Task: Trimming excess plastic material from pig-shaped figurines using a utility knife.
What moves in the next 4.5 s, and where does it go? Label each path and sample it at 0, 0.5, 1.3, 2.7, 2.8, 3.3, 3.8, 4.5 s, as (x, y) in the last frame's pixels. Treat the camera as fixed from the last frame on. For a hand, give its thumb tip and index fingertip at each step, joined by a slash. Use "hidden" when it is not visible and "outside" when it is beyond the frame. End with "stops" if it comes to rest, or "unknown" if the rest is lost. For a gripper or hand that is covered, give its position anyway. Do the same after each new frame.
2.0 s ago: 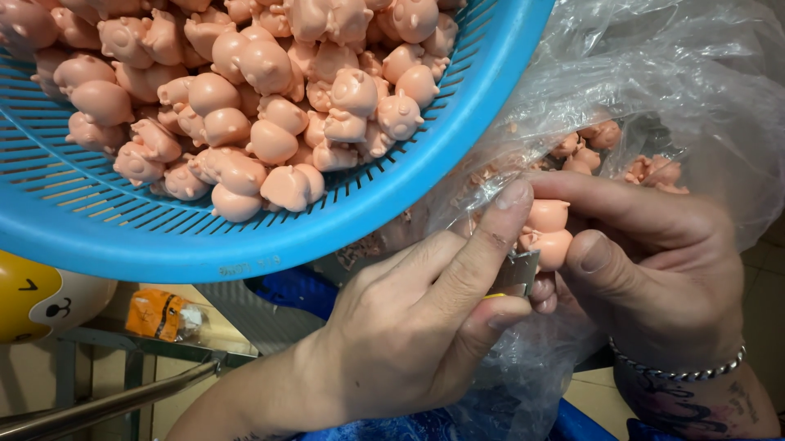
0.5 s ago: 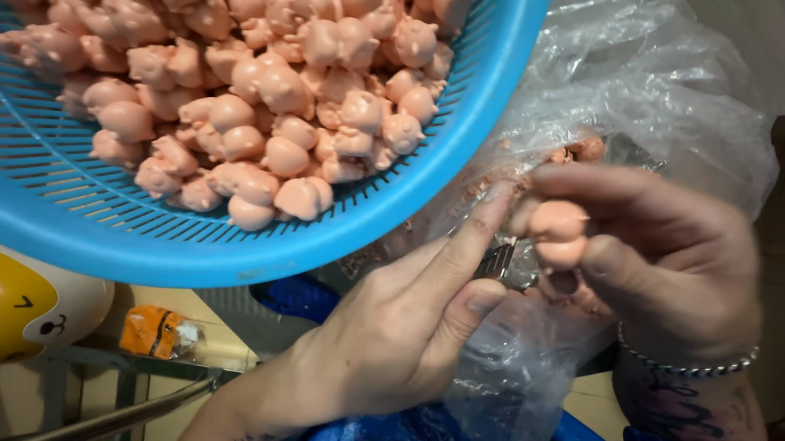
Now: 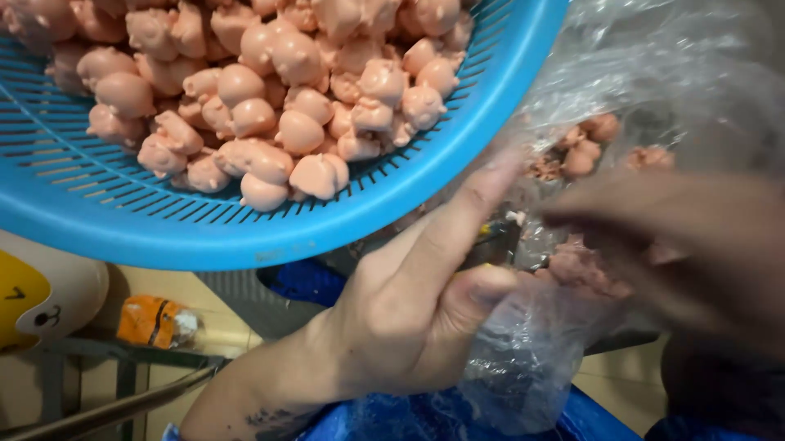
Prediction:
yellow utility knife: (493, 243) (547, 278) (534, 244) (492, 265) (500, 266) (477, 294) (471, 285) (536, 277)
handful of pink pig figurines: hidden hidden (606, 269) (605, 239) (610, 228) (598, 223) (572, 265) (611, 261)
pink pig figurine: hidden hidden hidden (588, 286) (591, 273) (563, 260) (540, 247) (556, 247)
left hand: (509, 288)/(502, 168) (555, 308)/(559, 204) (535, 266)/(538, 179) (560, 275)/(507, 168) (558, 273)/(517, 170) (545, 293)/(481, 173) (530, 291)/(464, 152) (548, 299)/(545, 204)
right hand: (589, 241)/(553, 207) (507, 268)/(472, 211) (602, 308)/(650, 262) (615, 179)/(547, 168) (630, 178)/(568, 153) (611, 156)/(575, 182) (547, 281)/(512, 225) (546, 280)/(545, 218)

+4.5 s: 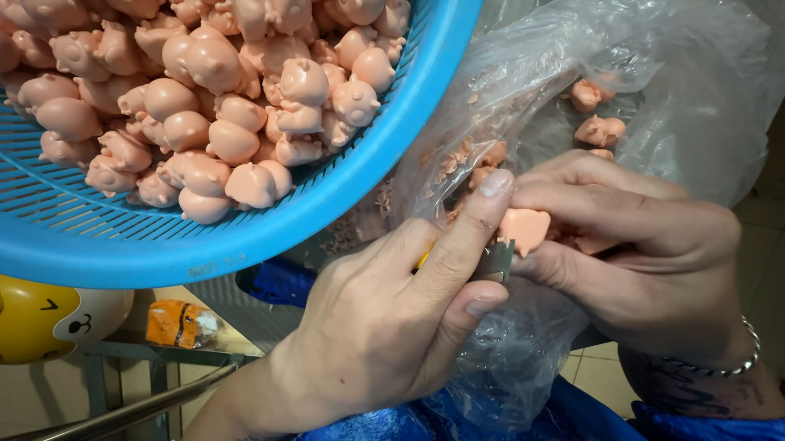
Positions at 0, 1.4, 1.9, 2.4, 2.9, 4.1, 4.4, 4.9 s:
yellow utility knife: (486, 265) (489, 280) (494, 288) (494, 288) (494, 290) (497, 301) (484, 292) (490, 293)
handful of pink pig figurines: (581, 241) (567, 293) (575, 300) (574, 298) (578, 297) (584, 289) (578, 295) (577, 295)
pink pig figurine: (524, 230) (535, 236) (535, 248) (531, 251) (533, 249) (545, 249) (532, 255) (532, 261)
left hand: (499, 288)/(492, 186) (495, 306)/(497, 195) (500, 315)/(506, 201) (499, 316)/(505, 198) (497, 317)/(501, 202) (493, 324)/(506, 211) (493, 323)/(486, 195) (483, 319)/(506, 211)
right hand: (516, 266)/(509, 201) (576, 224)/(493, 217) (575, 233)/(504, 251) (559, 233)/(530, 271) (566, 233)/(528, 265) (572, 232)/(509, 250) (566, 251)/(512, 244) (556, 260)/(501, 250)

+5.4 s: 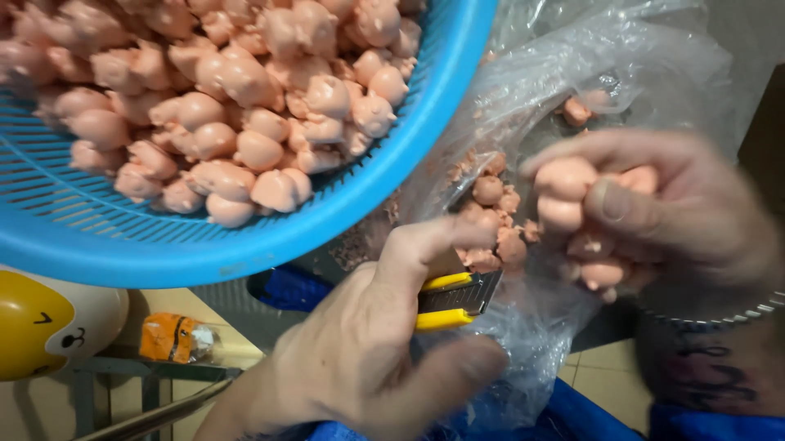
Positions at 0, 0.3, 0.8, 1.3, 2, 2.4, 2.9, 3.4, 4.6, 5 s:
yellow utility knife: (451, 300) (431, 311) (459, 273) (485, 240) (457, 235) (472, 242) (476, 248) (463, 249) (469, 239) (470, 239)
handful of pink pig figurines: (608, 239) (576, 125) (578, 211) (575, 222) (590, 203) (599, 220) (600, 229) (592, 233) (578, 248) (572, 252)
pink pig figurine: (563, 194) (485, 73) hidden hidden hidden hidden hidden hidden hidden hidden
pink pig figurine: hidden hidden (534, 188) (533, 183) (530, 201) (542, 206) (543, 216) (541, 216) (524, 198) (522, 207)
left hand: (481, 338)/(475, 222) (472, 326)/(468, 268) (466, 302)/(481, 231) (488, 277)/(487, 190) (469, 265)/(483, 188) (476, 271)/(489, 196) (478, 278)/(495, 208) (475, 273)/(497, 216) (468, 272)/(470, 181) (471, 273)/(465, 182)
right hand: (598, 203)/(535, 169) (575, 104)/(479, 59) (555, 172)/(523, 145) (570, 165)/(551, 148) (521, 252)/(513, 163) (533, 249)/(534, 180) (526, 252)/(523, 186) (523, 248)/(519, 183) (561, 187)/(514, 154) (562, 194)/(519, 168)

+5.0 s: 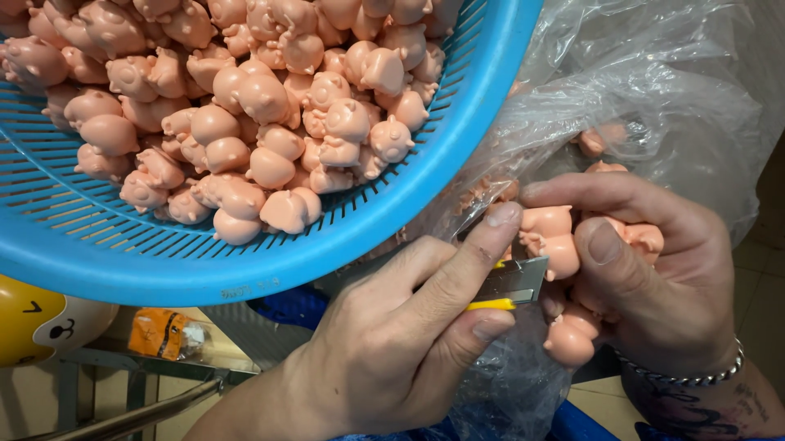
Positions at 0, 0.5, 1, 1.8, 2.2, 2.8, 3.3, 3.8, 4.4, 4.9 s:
yellow utility knife: (503, 284) (502, 291) (501, 296) (473, 372) (417, 340) (452, 338) (491, 308) (496, 300) (492, 295) (501, 308)
handful of pink pig figurines: (601, 294) (597, 295) (594, 301) (649, 181) (578, 258) (575, 258) (630, 274) (631, 289) (639, 273) (634, 244)
pink pig figurine: (548, 241) (545, 249) (539, 254) (558, 106) hidden hidden hidden hidden hidden hidden
pink pig figurine: hidden hidden hidden hidden hidden (510, 279) (547, 253) (544, 268) (552, 267) (552, 265)
left hand: (503, 320)/(501, 222) (498, 328)/(507, 231) (495, 326)/(511, 235) (484, 410)/(502, 288) (510, 393)/(451, 265) (521, 314)/(475, 280) (515, 342)/(495, 227) (507, 332)/(513, 239) (503, 328)/(506, 233) (511, 340)/(517, 241)
right hand: (595, 234)/(546, 199) (585, 252)/(552, 205) (579, 261)/(547, 219) (606, 132)/(559, 50) (611, 96)/(529, 60) (591, 185)/(513, 182) (555, 293)/(555, 215) (534, 312)/(549, 238) (562, 306)/(545, 238) (608, 269)/(552, 220)

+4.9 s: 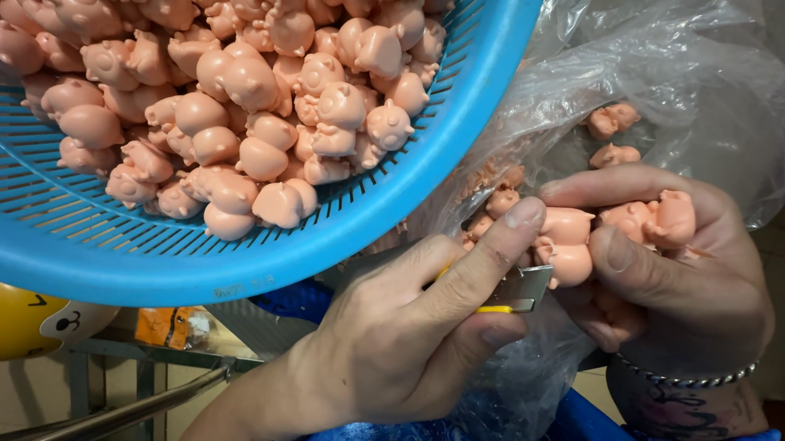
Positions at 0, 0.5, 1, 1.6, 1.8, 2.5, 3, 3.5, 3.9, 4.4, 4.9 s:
yellow utility knife: (509, 290) (507, 291) (509, 297) (465, 345) (454, 352) (486, 298) (470, 279) (493, 275) (493, 278) (491, 286) (505, 280)
handful of pink pig figurines: (648, 224) (654, 241) (669, 250) (772, 101) (717, 8) (580, 273) (583, 249) (603, 260) (602, 277) (582, 285) (575, 295)
pink pig figurine: (563, 245) (558, 252) (561, 258) (560, 125) (324, 26) stops
pink pig figurine: hidden hidden hidden hidden hidden (567, 211) (547, 222) (555, 230) (551, 250) (568, 219) (556, 228)
left hand: (519, 323)/(525, 221) (514, 325)/(522, 219) (514, 328)/(531, 225) (471, 392)/(502, 247) (460, 384)/(490, 242) (507, 334)/(518, 224) (480, 314)/(492, 202) (499, 310)/(506, 204) (500, 305)/(513, 217) (509, 317)/(502, 199) (521, 313)/(512, 203)
right hand: (620, 249)/(560, 201) (600, 259)/(564, 204) (590, 276)/(566, 212) (628, 187)/(595, 98) (586, 192)/(576, 133) (586, 222)/(531, 212) (551, 262)/(507, 206) (528, 282)/(535, 204) (521, 293)/(533, 215) (607, 230)/(551, 164) (586, 243)/(536, 174)

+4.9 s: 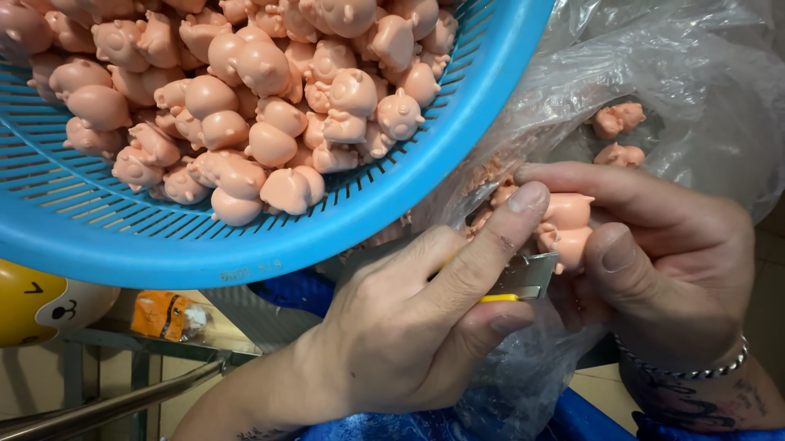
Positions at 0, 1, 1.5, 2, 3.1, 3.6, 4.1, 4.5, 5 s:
yellow utility knife: (515, 279) (514, 283) (512, 282) (512, 273) (509, 331) (474, 289) (512, 285) (510, 289) (519, 290)
handful of pink pig figurines: (581, 296) (574, 292) hidden hidden (570, 223) (607, 258) (615, 266) (616, 277) hidden
pink pig figurine: hidden hidden hidden hidden (553, 287) (544, 245) (558, 246) (559, 258) (566, 226)
left hand: (530, 313)/(525, 202) (519, 311)/(509, 201) (516, 313)/(515, 208) (509, 307)/(514, 206) (542, 324)/(551, 258) (529, 312)/(500, 196) (518, 317)/(523, 212) (516, 315)/(528, 224) (532, 323)/(526, 200)
right hand: (595, 245)/(546, 175) (587, 242)/(546, 169) (580, 254)/(548, 176) (572, 256)/(546, 175) (593, 125)/(532, 169) (544, 288)/(528, 212) (542, 293)/(556, 229) (544, 296)/(560, 232) (608, 232)/(560, 176)

